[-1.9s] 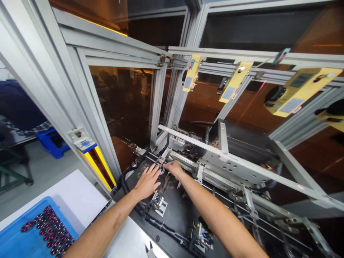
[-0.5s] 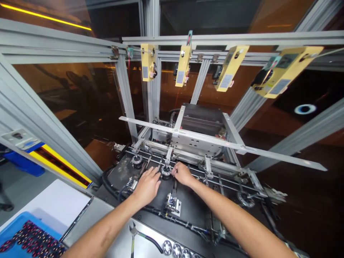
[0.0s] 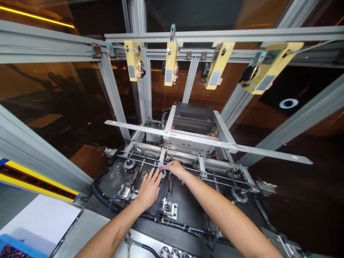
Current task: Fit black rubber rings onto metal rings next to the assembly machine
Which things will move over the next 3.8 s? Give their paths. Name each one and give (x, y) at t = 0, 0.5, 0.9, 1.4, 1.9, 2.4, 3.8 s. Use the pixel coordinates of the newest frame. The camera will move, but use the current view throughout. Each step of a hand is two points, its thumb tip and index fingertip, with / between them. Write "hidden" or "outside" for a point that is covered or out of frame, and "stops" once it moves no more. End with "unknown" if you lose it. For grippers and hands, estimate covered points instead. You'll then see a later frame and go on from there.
left hand: (157, 188)/(162, 174) (152, 192)/(162, 175) (178, 190)/(181, 184) (191, 205)/(199, 187) (192, 206)/(200, 189) (210, 208)/(212, 197) (232, 220)/(246, 203)
right hand: (163, 166)/(166, 169) (171, 177)/(174, 177) (211, 198)/(208, 190) unknown

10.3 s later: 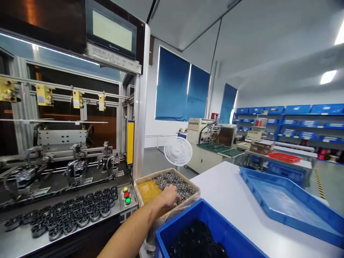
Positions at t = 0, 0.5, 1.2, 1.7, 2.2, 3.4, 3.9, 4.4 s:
silver metal ring: hidden hidden (107, 239) outside outside outside outside outside
black rubber ring: hidden hidden (130, 239) outside outside outside outside outside
left hand: (180, 204)/(178, 200) (179, 205)/(178, 202) (104, 247)/(114, 227) outside outside outside outside outside

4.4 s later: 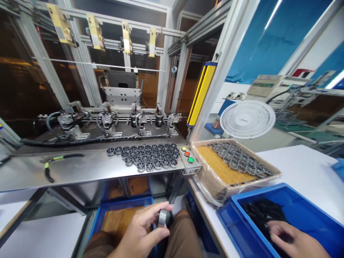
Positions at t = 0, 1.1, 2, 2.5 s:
silver metal ring: (162, 219) (181, 234) (181, 240) (183, 242)
black rubber ring: (158, 219) (177, 234) (176, 239) (177, 241)
black rubber ring: hidden (189, 236) (187, 244) (188, 247)
left hand: (168, 230)/(170, 205) outside/(188, 221) outside/(189, 226) outside/(191, 223)
right hand: (267, 229)/(272, 236) (200, 245)/(193, 227) (194, 252)/(188, 231) (195, 256)/(188, 233)

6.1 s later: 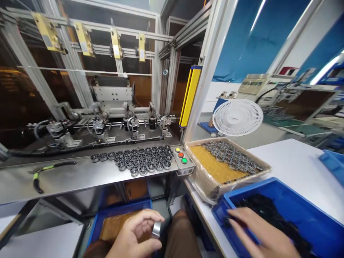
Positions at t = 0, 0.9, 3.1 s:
silver metal ring: (156, 229) (170, 253) (140, 220)
black rubber ring: (227, 221) (177, 256) (137, 221)
left hand: (162, 245)/(162, 221) outside/(177, 238) (145, 234)/(149, 208)
right hand: (225, 229)/(220, 219) outside/(179, 245) (250, 195)/(248, 190)

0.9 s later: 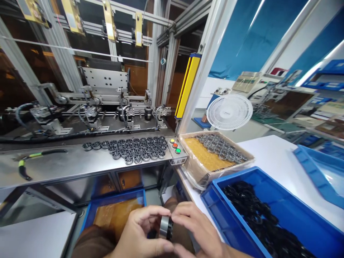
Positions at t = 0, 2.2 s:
silver metal ring: (164, 226) (136, 202)
black rubber ring: (170, 229) (132, 202)
left hand: (171, 252)/(170, 215) (141, 213)/(144, 190)
right hand: (179, 240)/(173, 219) (235, 179)/(234, 176)

